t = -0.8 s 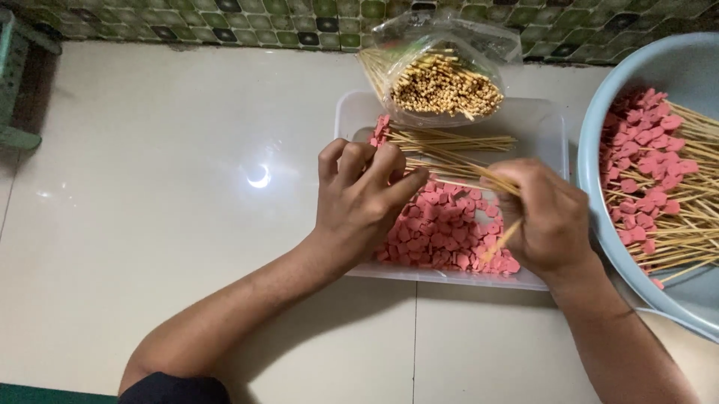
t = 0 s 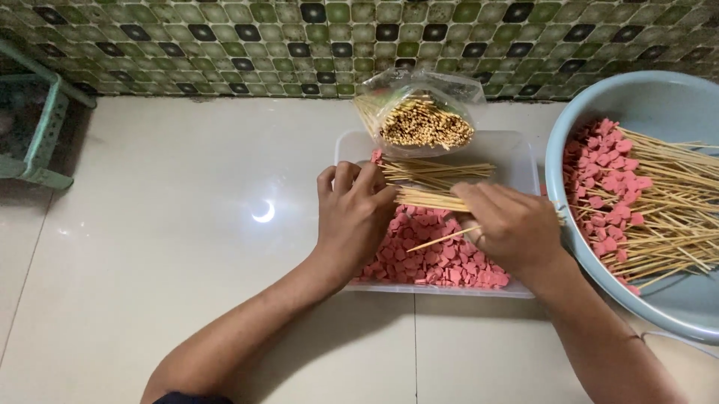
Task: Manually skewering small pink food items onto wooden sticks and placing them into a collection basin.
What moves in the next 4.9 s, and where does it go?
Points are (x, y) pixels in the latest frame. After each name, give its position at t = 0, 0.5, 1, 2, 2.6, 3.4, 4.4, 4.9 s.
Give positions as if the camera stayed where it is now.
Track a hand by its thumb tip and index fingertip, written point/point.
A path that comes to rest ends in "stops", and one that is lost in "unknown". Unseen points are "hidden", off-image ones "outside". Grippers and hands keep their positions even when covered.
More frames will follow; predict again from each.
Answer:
bunch of bare wooden skewers: (477, 209) (476, 194) (461, 185) (429, 216) (432, 214) (447, 195) (461, 190) (456, 192)
bunch of pink-tipped skewers: (429, 199) (429, 183) (418, 176) (439, 190) (439, 190) (439, 190) hidden hidden
left hand: (394, 195)/(389, 205) (389, 170)/(387, 178) (373, 164)/(374, 167) (373, 153)/(399, 154) (413, 176)/(429, 190) (408, 236)/(426, 238) (412, 174)/(410, 169) (410, 175)/(407, 161)
right hand: (451, 208)/(459, 193) (472, 208)/(450, 179) (447, 198)/(459, 202) (448, 237)/(422, 213) (442, 230)/(438, 230) (453, 212)/(457, 219) (462, 207)/(463, 195) (462, 208)/(459, 200)

